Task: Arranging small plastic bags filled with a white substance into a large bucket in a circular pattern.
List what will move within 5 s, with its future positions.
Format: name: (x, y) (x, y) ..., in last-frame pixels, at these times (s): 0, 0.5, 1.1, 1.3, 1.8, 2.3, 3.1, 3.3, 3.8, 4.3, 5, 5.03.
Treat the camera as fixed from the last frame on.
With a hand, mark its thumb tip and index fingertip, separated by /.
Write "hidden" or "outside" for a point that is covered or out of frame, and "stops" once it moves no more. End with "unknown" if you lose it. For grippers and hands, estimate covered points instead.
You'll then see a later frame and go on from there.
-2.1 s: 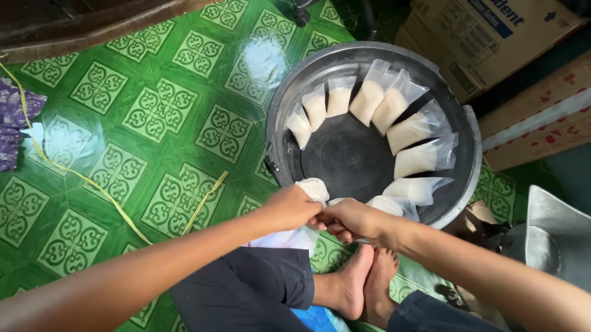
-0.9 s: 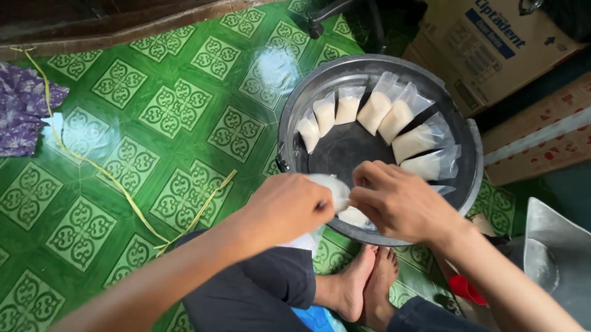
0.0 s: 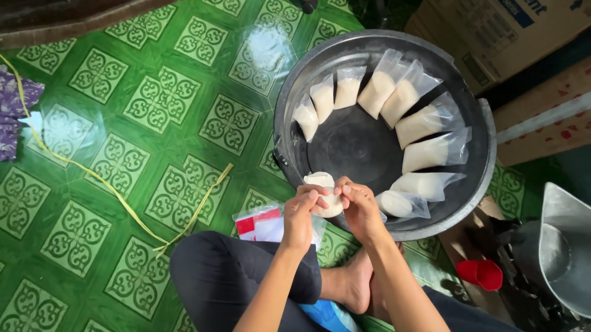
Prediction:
left hand: (315, 192)/(327, 209) (328, 205)/(330, 208) (324, 199)/(324, 195) (327, 204)/(331, 202) (326, 208)/(330, 201) (330, 209)/(332, 197) (330, 205)/(324, 179) (330, 202)/(324, 184) (331, 210)/(321, 185) (333, 209)/(330, 204) (335, 196)/(328, 198) (335, 196)/(328, 199)
right hand: (345, 187)/(345, 207) (338, 206)/(331, 205) (338, 202)/(342, 180) (334, 202)/(337, 198) (335, 201)/(338, 194) (336, 203)/(334, 202) (338, 202)/(334, 202) (338, 201)/(333, 206) (347, 199)/(334, 207) (337, 206)/(338, 205) (338, 198)/(340, 197) (339, 198)/(341, 198)

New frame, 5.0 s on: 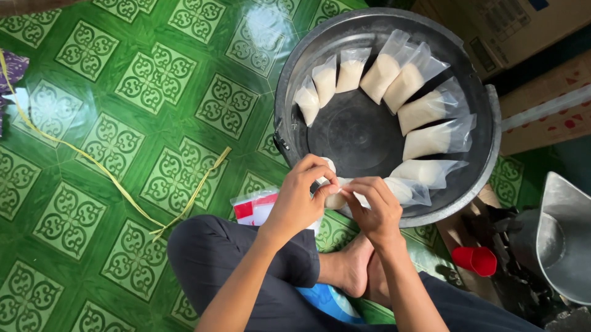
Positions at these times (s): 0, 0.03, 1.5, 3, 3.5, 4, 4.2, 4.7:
small plastic bag of white substance: (335, 196) (335, 196) (335, 194) (335, 190) (336, 191) (331, 182) (334, 184) (337, 185)
left hand: (339, 184)/(333, 186) (339, 184)/(333, 187) (341, 200)/(326, 192) (340, 175)/(325, 177) (333, 187)/(318, 172) (332, 190)/(324, 169) (336, 192)/(329, 168) (340, 196)/(333, 169)
right hand: (343, 186)/(345, 185) (344, 186)/(345, 186) (339, 197)/(348, 195) (343, 192)/(342, 193) (346, 185)/(352, 192) (332, 259)/(318, 256) (266, 268)/(264, 239) (299, 288)/(288, 264)

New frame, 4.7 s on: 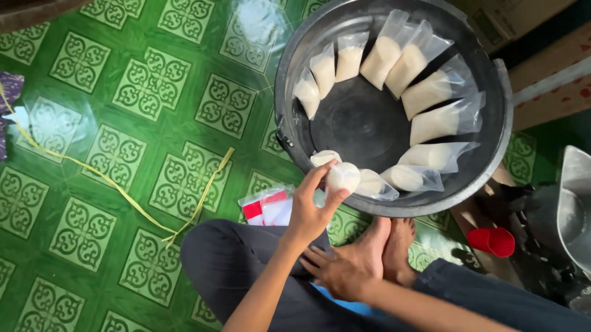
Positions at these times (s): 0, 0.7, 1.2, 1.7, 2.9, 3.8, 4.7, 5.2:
small plastic bag of white substance: (343, 179) (342, 186) (344, 190) (346, 190) (351, 187) stops
left hand: (346, 190)/(336, 162) (340, 190)/(340, 171) (345, 182)/(340, 185) (345, 175)/(339, 187) (352, 185)/(351, 179) (345, 181)/(347, 195) (350, 188)/(343, 183) (348, 186)/(349, 193)
right hand: (314, 282)/(301, 259) (352, 186)/(353, 178) (352, 190)/(355, 186) (356, 190)/(358, 194) (357, 199)/(357, 177) (373, 179)/(370, 189) (361, 186)/(359, 183) (355, 186)/(359, 187)

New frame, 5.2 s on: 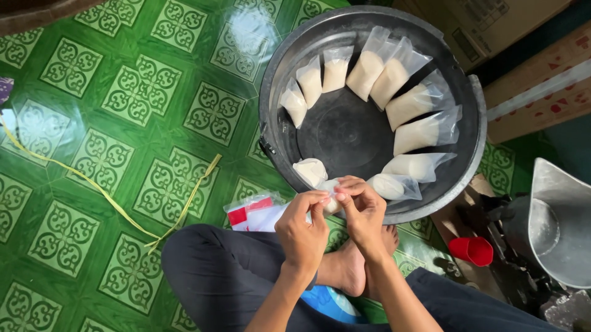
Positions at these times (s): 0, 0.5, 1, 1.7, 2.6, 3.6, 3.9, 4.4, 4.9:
left hand: (327, 192)/(327, 199) (331, 196)/(329, 199) (337, 197)/(335, 185) (343, 192)/(334, 201) (331, 180)/(326, 190) (339, 194)/(331, 182) (337, 192)/(336, 187) (329, 189)/(329, 188) (329, 190)/(333, 189)
right hand: (336, 192)/(339, 193) (337, 190)/(340, 190) (340, 188)/(343, 187) (339, 176)/(346, 184) (332, 184)/(338, 181) (338, 184)/(337, 187) (332, 188)/(336, 186) (324, 183)/(336, 179) (337, 188)/(340, 174)

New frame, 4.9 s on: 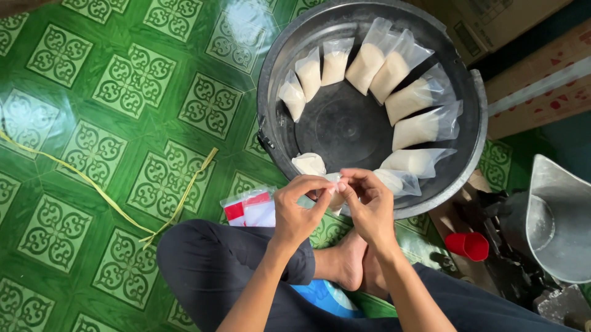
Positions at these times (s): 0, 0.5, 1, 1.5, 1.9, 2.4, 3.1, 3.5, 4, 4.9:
left hand: (332, 187)/(336, 186) (333, 189)/(340, 186) (329, 185)/(317, 181) (331, 192)/(311, 189) (328, 191)/(315, 203) (326, 186)/(332, 182) (326, 196)/(320, 196) (324, 192)/(314, 195) (325, 185)/(318, 182) (330, 178)/(317, 183)
right hand: (338, 184)/(342, 170) (338, 185)/(334, 179) (349, 182)/(339, 190) (338, 187)/(335, 186) (338, 191)/(339, 188) (334, 195)/(336, 195) (331, 194)/(337, 194) (329, 191)/(335, 193) (330, 198)/(337, 198) (335, 188)/(338, 193)

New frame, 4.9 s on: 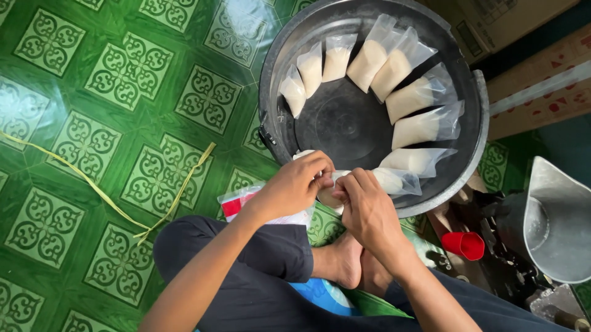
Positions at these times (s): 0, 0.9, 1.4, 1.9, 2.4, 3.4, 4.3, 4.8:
small plastic bag of white substance: (332, 191) (332, 192) (332, 191) (334, 194) (335, 188) (368, 198) (361, 208) (282, 234)
red and white packs of empty plastic bags: (246, 204) (246, 204) (246, 204) (246, 204) (246, 204) (246, 204) (239, 195) (194, 160)
left hand: (334, 179)/(321, 183) (328, 189)/(330, 180) (330, 192)/(324, 190) (335, 180)/(325, 186) (332, 177)/(322, 179) (284, 223)/(272, 184) (244, 191)/(232, 177) (144, 198)/(120, 201)
right hand: (338, 189)/(342, 194) (334, 199)/(339, 196) (332, 200)/(337, 192) (335, 191)/(342, 193) (318, 221)/(341, 167) (393, 174)/(359, 168) (381, 189)/(352, 181) (274, 231)/(267, 218)

